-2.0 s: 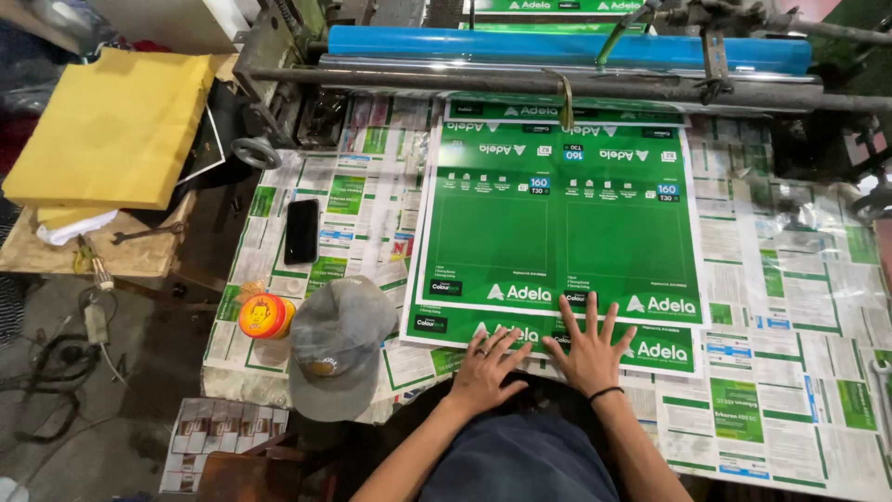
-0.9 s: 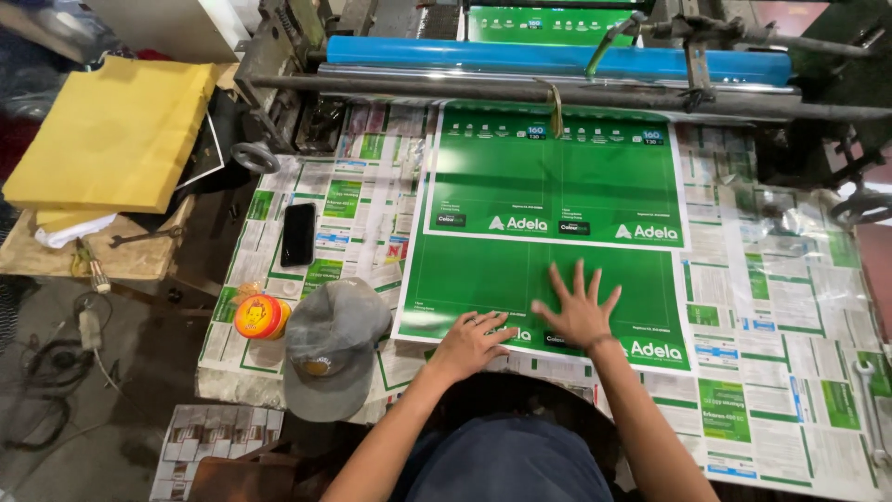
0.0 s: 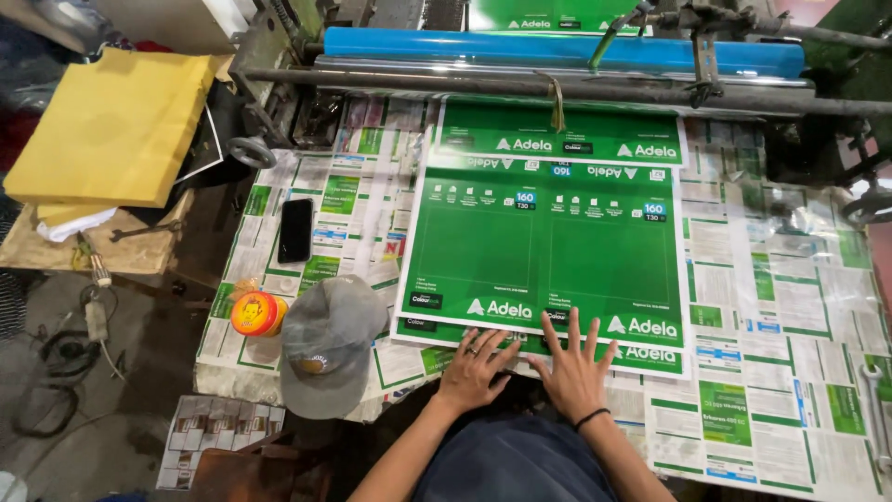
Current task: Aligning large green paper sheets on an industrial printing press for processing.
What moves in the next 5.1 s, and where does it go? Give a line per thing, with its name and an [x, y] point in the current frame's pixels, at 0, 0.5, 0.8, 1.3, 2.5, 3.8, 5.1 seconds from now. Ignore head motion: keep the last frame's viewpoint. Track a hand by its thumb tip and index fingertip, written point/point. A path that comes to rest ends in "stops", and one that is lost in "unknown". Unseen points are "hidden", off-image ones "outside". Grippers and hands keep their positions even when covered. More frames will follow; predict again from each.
green Adela printed sheet: [544, 245] [547, 217] [550, 201] [552, 165] [558, 125] hidden hidden
green Adela printed sheet: [535, 347] [535, 347] [535, 347] [535, 347] [546, 236] [559, 161] [559, 161]
green Adela printed sheet: hidden hidden hidden hidden [537, 343] [543, 296] [556, 220]
left hand: [507, 379]/[518, 342] [509, 379]/[519, 342] [512, 367]/[515, 335] [507, 353]/[510, 330] [517, 368]/[520, 333] [509, 352]/[516, 333] [499, 371]/[517, 340]
right hand: [529, 355]/[546, 313] [532, 337]/[551, 295] [532, 320]/[552, 279] [535, 270]/[555, 229] [534, 350]/[552, 309] [529, 289]/[549, 249] [531, 338]/[549, 296]

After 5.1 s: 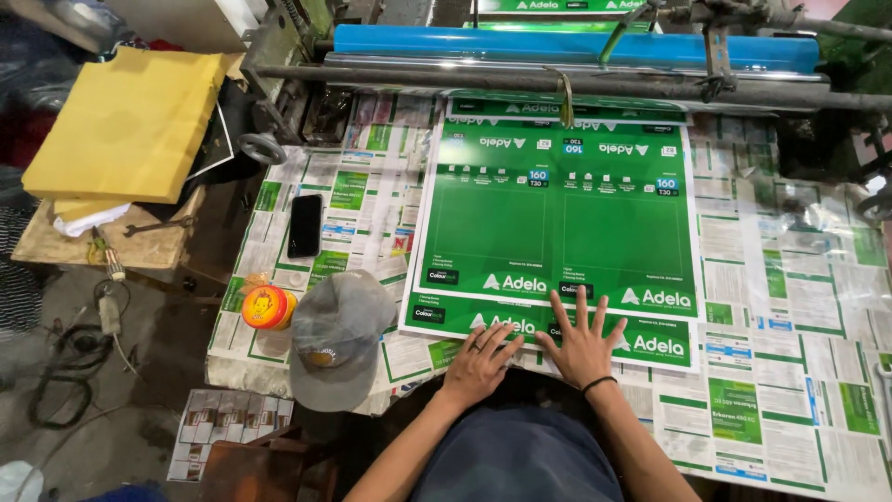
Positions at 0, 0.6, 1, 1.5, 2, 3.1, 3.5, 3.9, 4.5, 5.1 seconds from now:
green Adela printed sheet: [560, 212] [555, 178] [553, 138] [553, 138] [553, 138] hidden hidden hidden hidden hidden
green Adela printed sheet: [546, 329] [546, 329] [547, 293] [555, 242] [553, 221] [549, 169] [541, 134] [541, 134] [541, 134] hidden
green Adela printed sheet: hidden hidden hidden [534, 321] [534, 321] [534, 321] [534, 272] [539, 245] [551, 220] [546, 188]
left hand: [503, 366]/[522, 336] [501, 352]/[512, 324] [504, 345]/[511, 328] [517, 361]/[518, 329] [516, 361]/[519, 328] [505, 339]/[515, 330] [497, 333]/[513, 321] [514, 369]/[519, 333] [515, 370]/[519, 332] [503, 339]/[513, 332]
right hand: [535, 334]/[554, 293] [536, 299]/[556, 257] [535, 309]/[551, 265] [583, 320]/[567, 293] [537, 348]/[553, 305] [540, 280]/[558, 238] [553, 362]/[546, 309] [570, 332]/[565, 300] [541, 342]/[559, 299] [543, 310]/[559, 268]

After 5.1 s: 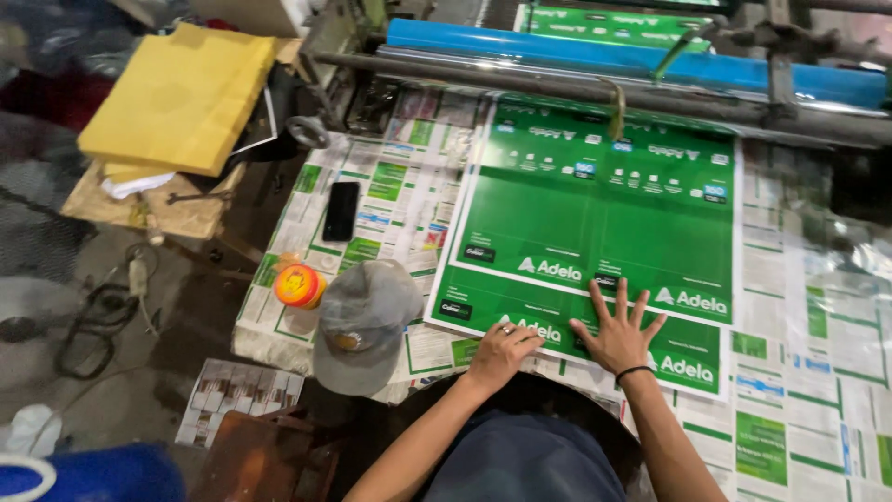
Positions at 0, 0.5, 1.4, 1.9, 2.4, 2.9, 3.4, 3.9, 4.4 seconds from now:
green Adela printed sheet: [596, 199] [597, 188] [618, 128] [618, 128] hidden hidden hidden hidden hidden
green Adela printed sheet: [571, 329] [571, 329] [597, 245] [605, 220] [606, 193] [610, 187] [612, 180] [619, 148] [619, 148]
green Adela printed sheet: hidden hidden [592, 316] [592, 316] [592, 316] [592, 316] [592, 316] [602, 260] [599, 242]
left hand: [527, 346]/[539, 340] [528, 346]/[540, 340] [535, 368]/[543, 342] [537, 366]/[545, 343] [529, 346]/[542, 332] [532, 347]/[542, 333] [533, 347]/[542, 333] [537, 357]/[547, 336] [527, 371]/[543, 336]
right hand: [570, 323]/[591, 282] [576, 293]/[599, 253] [568, 355]/[587, 317] [569, 343]/[592, 306] [573, 314]/[597, 277] [569, 304]/[596, 267] [579, 276]/[606, 248] [614, 331]/[593, 304] [562, 352]/[586, 312]

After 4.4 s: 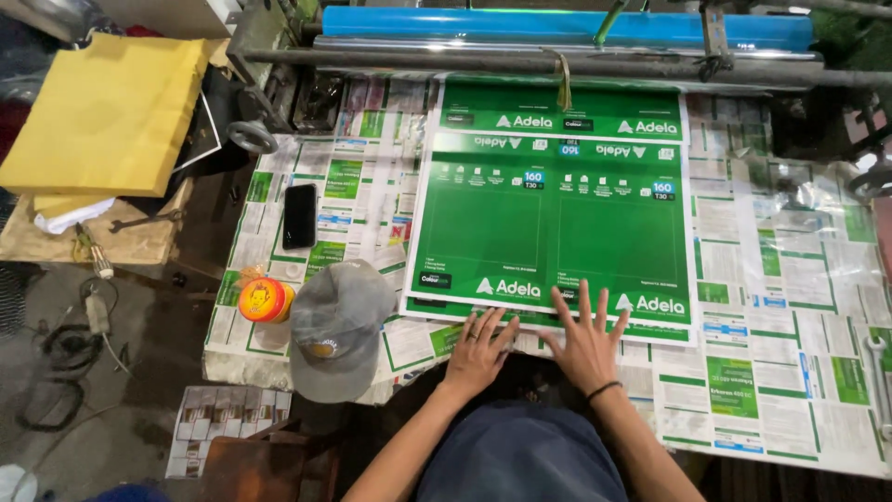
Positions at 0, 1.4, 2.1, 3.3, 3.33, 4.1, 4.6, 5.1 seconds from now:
green Adela printed sheet: [553, 223] [559, 156] outside outside outside hidden hidden hidden
green Adela printed sheet: [544, 323] [544, 323] [553, 214] [556, 166] [560, 168] [595, 136] stops
green Adela printed sheet: hidden hidden [540, 306] [540, 306] [540, 306] [556, 274] [571, 236] [579, 208]
left hand: [506, 355]/[516, 319] [502, 333]/[509, 313] [508, 359]/[510, 322] [511, 353]/[510, 320] [511, 353]/[510, 321] [496, 329]/[507, 320] [512, 355]/[516, 327] [513, 344]/[516, 316]
right hand: [537, 332]/[555, 289] [541, 259]/[560, 219] [595, 292]/[576, 265] [541, 300]/[563, 259] [541, 297]/[563, 257] [538, 345]/[548, 289] [573, 320]/[572, 286] [544, 318]/[564, 277]

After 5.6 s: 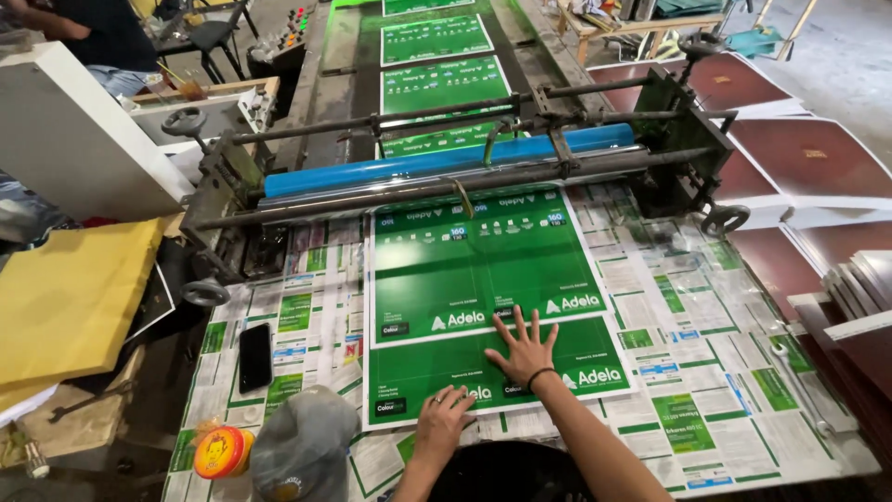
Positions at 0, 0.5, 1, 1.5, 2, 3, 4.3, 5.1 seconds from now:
green Adela printed sheet: [481, 262] [478, 260] [451, 218] [451, 218] [451, 218] [451, 218] hidden hidden
green Adela printed sheet: [495, 370] [495, 370] [477, 344] [481, 310] [470, 285] [475, 262] [448, 214] [448, 214]
green Adela printed sheet: hidden hidden hidden [484, 380] [484, 380] [484, 380] [463, 300] [450, 279]
left hand: [470, 419]/[474, 397] [467, 414]/[471, 394] [463, 412]/[466, 396] [483, 440]/[473, 406] [482, 436]/[473, 403] [483, 443]/[473, 408] [470, 417]/[475, 399] [482, 432]/[475, 400]
right hand: [486, 352]/[494, 315] [494, 368]/[508, 330] [504, 439]/[495, 379] [514, 389]/[506, 363] [499, 403]/[506, 362] [489, 366]/[498, 328] [535, 366]/[507, 349] [498, 405]/[502, 364]

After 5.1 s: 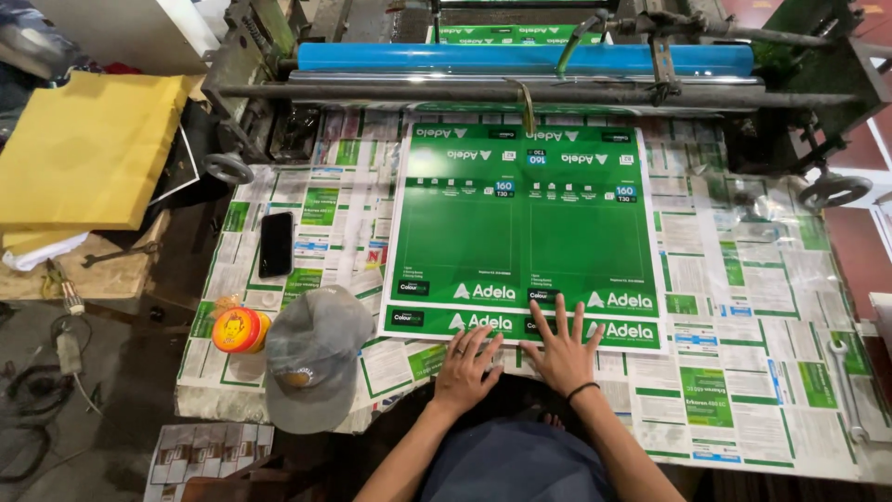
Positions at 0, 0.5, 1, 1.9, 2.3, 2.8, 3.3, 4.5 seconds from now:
green Adela printed sheet: [524, 215] [532, 191] [522, 139] [522, 139] [522, 139] hidden hidden hidden
green Adela printed sheet: [521, 328] [521, 328] [528, 285] [518, 230] [521, 210] [522, 190] [523, 171] [522, 122]
green Adela printed sheet: hidden hidden hidden [501, 314] [501, 314] [501, 314] [501, 314] [506, 230]
left hand: [501, 367]/[500, 336] [496, 360]/[498, 335] [478, 347]/[490, 332] [496, 364]/[498, 337] [494, 362]/[498, 335] [496, 363]/[498, 336] [479, 341]/[491, 332] [492, 362]/[493, 333]
right hand: [521, 343]/[534, 304] [519, 301]/[534, 262] [515, 298]/[535, 259] [520, 339]/[530, 301] [516, 341]/[530, 301] [514, 309]/[531, 270] [511, 281]/[530, 241] [508, 348]/[524, 308]

